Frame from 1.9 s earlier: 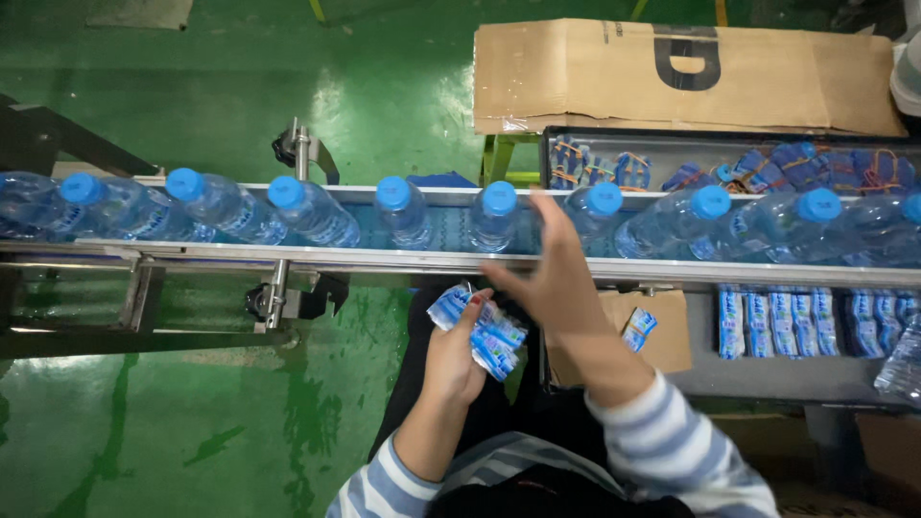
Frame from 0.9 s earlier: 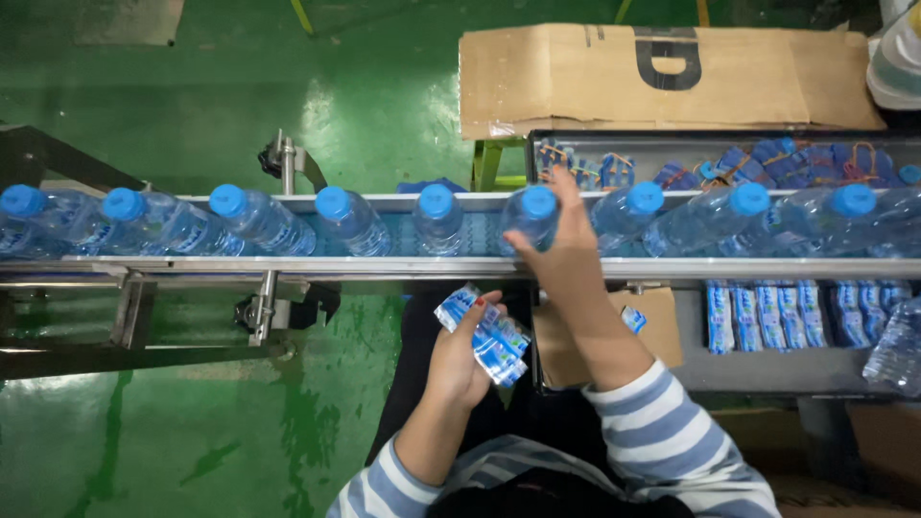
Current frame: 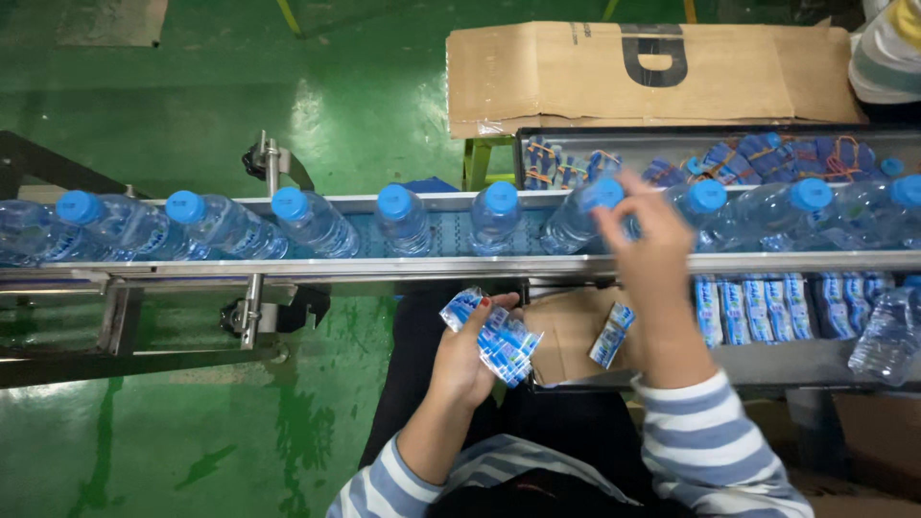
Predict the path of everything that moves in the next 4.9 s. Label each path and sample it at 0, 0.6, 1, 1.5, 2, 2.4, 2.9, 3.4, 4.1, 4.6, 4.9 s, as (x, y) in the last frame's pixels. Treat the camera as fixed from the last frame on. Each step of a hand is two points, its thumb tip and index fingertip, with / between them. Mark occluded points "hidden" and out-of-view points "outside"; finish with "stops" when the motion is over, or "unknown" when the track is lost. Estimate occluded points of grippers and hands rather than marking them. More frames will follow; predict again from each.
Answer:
stack of blue bottle labels: (492, 337) (489, 334) (505, 338) (494, 340) (479, 338) (497, 342) (494, 339) (481, 333) (506, 340) (498, 339) (520, 351)
blue label sleeve: hidden (517, 329) (673, 183) (593, 216) hidden hidden hidden hidden hidden hidden hidden
blue label sleeve: hidden hidden hidden hidden hidden (614, 288) (580, 216) hidden hidden hidden hidden
blue label sleeve: hidden hidden hidden hidden hidden hidden hidden (505, 332) (605, 218) hidden hidden
blue label sleeve: hidden hidden hidden hidden hidden hidden hidden hidden hidden (521, 347) (638, 300)
left hand: (490, 301)/(507, 296) (500, 298)/(500, 295) (508, 308)/(525, 302) (490, 306)/(507, 299) (482, 303)/(491, 298) (497, 309)/(512, 302) (489, 305)/(503, 294) (500, 301)/(497, 298) (508, 305)/(520, 296) (520, 312)/(515, 309) (531, 312)/(541, 317)
right hand: (597, 206)/(622, 216) (532, 331)/(531, 318) (647, 205)/(670, 220) (573, 212)/(597, 187) (497, 263)/(553, 194) (635, 289)/(636, 295) (552, 228)/(612, 176) (512, 335)/(520, 325) (577, 225)/(639, 173) (531, 347)/(535, 337) (678, 302)/(682, 300)

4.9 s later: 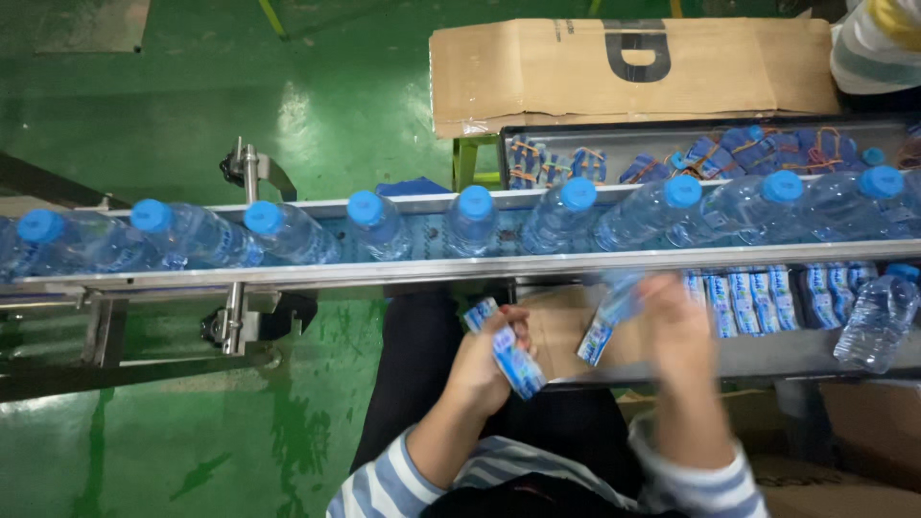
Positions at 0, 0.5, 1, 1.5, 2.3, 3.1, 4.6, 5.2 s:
stack of blue bottle labels: (505, 350) (503, 342) (493, 336) (510, 340) (516, 346) (511, 338) (523, 349) (524, 345)
blue label sleeve: (619, 295) (604, 212) hidden hidden hidden hidden hidden hidden
blue label sleeve: hidden hidden (515, 337) (656, 201) hidden hidden hidden hidden
left hand: (515, 310)/(525, 315) (498, 305)/(513, 302) (510, 304)/(506, 301) (508, 301)/(526, 298) (522, 306)/(532, 306) (527, 313)/(525, 312) (522, 316)/(541, 310) (528, 316)/(537, 312)
right hand: (658, 296)/(661, 294) (569, 220)/(637, 171) (521, 341)/(525, 326) (636, 205)/(670, 212) (764, 240)/(755, 258) (551, 345)/(551, 343) (771, 269)/(754, 270) (689, 229)/(797, 198)

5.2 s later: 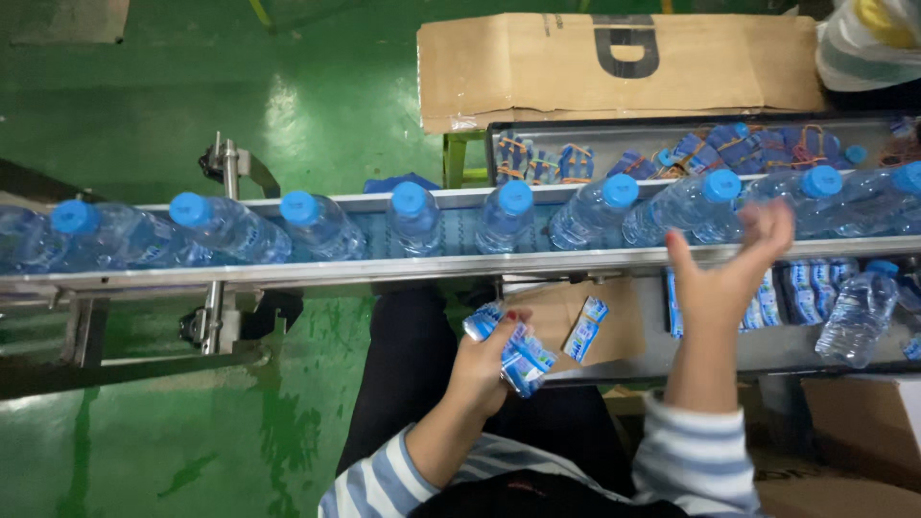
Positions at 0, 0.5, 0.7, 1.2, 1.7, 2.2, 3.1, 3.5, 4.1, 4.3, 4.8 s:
blue label sleeve: hidden (538, 341) (676, 277) (723, 204) hidden hidden hidden hidden hidden hidden hidden
blue label sleeve: hidden hidden hidden hidden (546, 345) (777, 203) hidden hidden hidden hidden hidden
blue label sleeve: hidden hidden hidden hidden hidden hidden (865, 246) (803, 198) hidden hidden hidden
blue label sleeve: hidden hidden hidden hidden hidden hidden hidden hidden (540, 351) (544, 347) (896, 186)
left hand: (515, 319)/(525, 314) (519, 323)/(519, 323) (508, 322)/(526, 312) (512, 311)/(520, 307) (535, 325)/(526, 319) (524, 310)/(540, 308) (525, 314)/(533, 318) (528, 315)/(538, 318) (535, 331)/(529, 331) (542, 330)/(538, 327) (525, 320)/(524, 327)
right hand: (675, 232)/(780, 203) (552, 343)/(553, 345) (704, 282)/(695, 284) (682, 205)/(762, 183) (565, 344)/(562, 341) (750, 196)/(808, 206) outside/(893, 256) (776, 189)/(841, 191) (555, 350)/(557, 351) (557, 347)/(559, 346) (887, 183)/(891, 206)

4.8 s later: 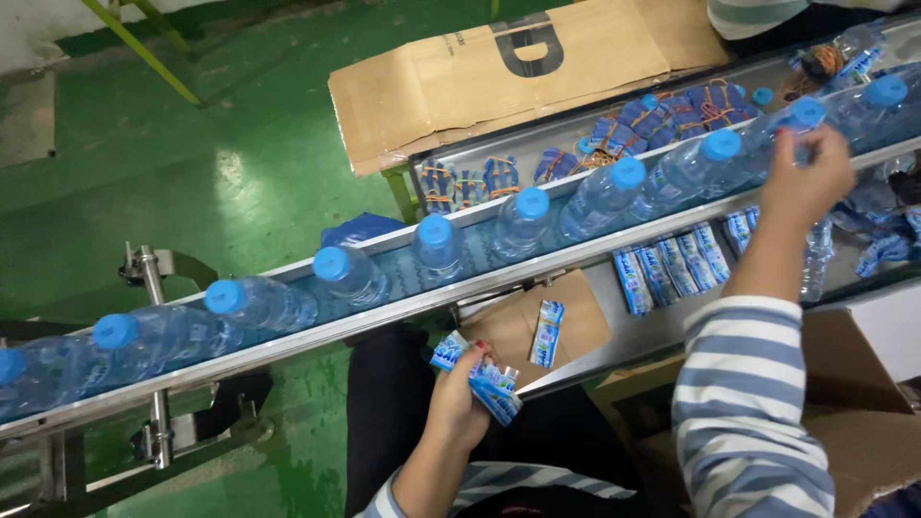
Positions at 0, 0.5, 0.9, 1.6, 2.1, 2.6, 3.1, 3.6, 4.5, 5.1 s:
stack of blue bottle labels: (479, 377) (485, 378) (491, 379) (479, 380) (502, 383) (503, 387) (488, 388) (491, 390) (474, 375) (485, 381)
blue label sleeve: (796, 129) (735, 154) (669, 185) hidden hidden hidden hidden hidden hidden hidden
blue label sleeve: hidden hidden hidden (505, 386) (713, 138) (637, 189) hidden hidden hidden hidden
blue label sleeve: hidden hidden hidden hidden hidden hidden (508, 380) (549, 317) hidden hidden
blue label sleeve: hidden hidden hidden hidden hidden hidden hidden hidden (505, 368) (695, 157)
left hand: (483, 344)/(483, 350) (496, 349)/(491, 346) (504, 351)/(498, 352) (502, 361)/(492, 368) (496, 356)/(516, 353) (502, 354)/(521, 349) (504, 363)/(493, 362) (498, 355)/(498, 367) (492, 356)/(490, 355) (478, 353)/(500, 344)
right hand: (788, 128)/(796, 150) (702, 154)/(770, 141) (638, 195)/(724, 141) (510, 387)/(512, 378) (714, 149)/(720, 166) (607, 202)/(669, 159) (519, 377)/(520, 380) (571, 323)/(569, 324) (513, 357)/(512, 356) (695, 153)/(698, 166)

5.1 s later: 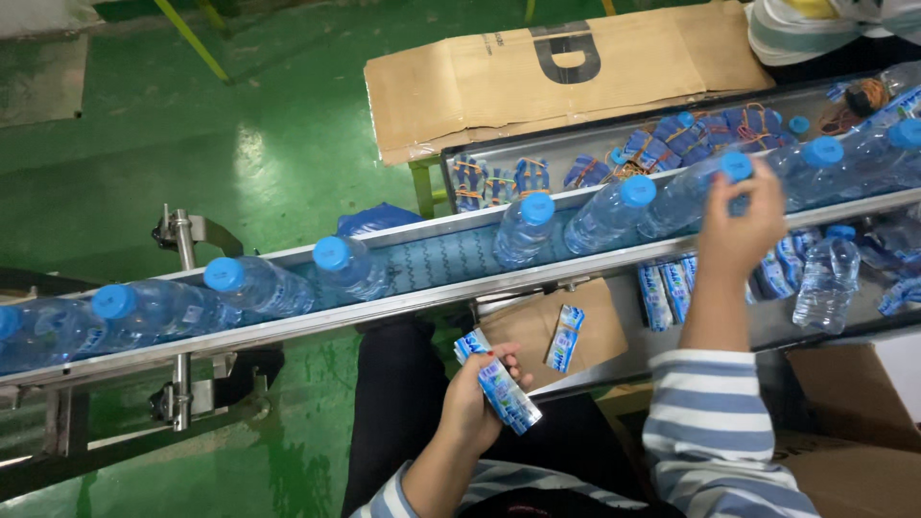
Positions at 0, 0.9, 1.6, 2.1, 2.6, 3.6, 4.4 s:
blue label sleeve: hidden hidden hidden (665, 263) (752, 183) hidden hidden
left hand: (493, 355)/(516, 348) (491, 352)/(507, 344) (503, 351)/(505, 349) (491, 347)/(503, 353) (496, 350)/(503, 361) (509, 365)/(507, 365) (492, 362)/(512, 357)
right hand: (731, 177)/(733, 190) (669, 298)/(658, 283) (663, 254)/(703, 239) (743, 259)/(716, 256) (737, 182)/(775, 162) (570, 332)/(581, 330) (767, 209)/(744, 239)

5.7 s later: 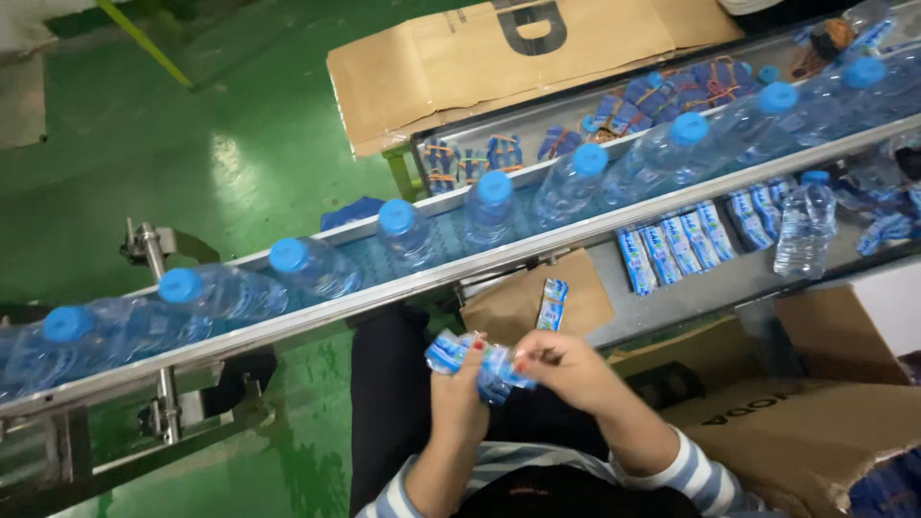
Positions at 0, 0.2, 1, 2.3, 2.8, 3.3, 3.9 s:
stack of blue bottle labels: (469, 366) (461, 365) (478, 372) (484, 367) (489, 374) (471, 365) (476, 370)
blue label sleeve: (507, 367) (641, 236) (613, 161) hidden hidden hidden hidden
blue label sleeve: hidden hidden hidden (640, 162) (567, 180) hidden hidden
blue label sleeve: hidden hidden hidden hidden hidden (496, 366) (742, 98)
left hand: (480, 344)/(482, 335) (452, 339)/(466, 331) (476, 343)/(488, 339) (483, 337)/(492, 339) (485, 348)/(503, 338) (486, 342)/(483, 339) (475, 339)/(490, 335)
right hand: (514, 367)/(518, 367) (679, 227)/(664, 233) (589, 171)/(655, 109) (613, 164)/(673, 135) (543, 201)/(596, 144) (501, 360)/(503, 361) (750, 117)/(738, 137)

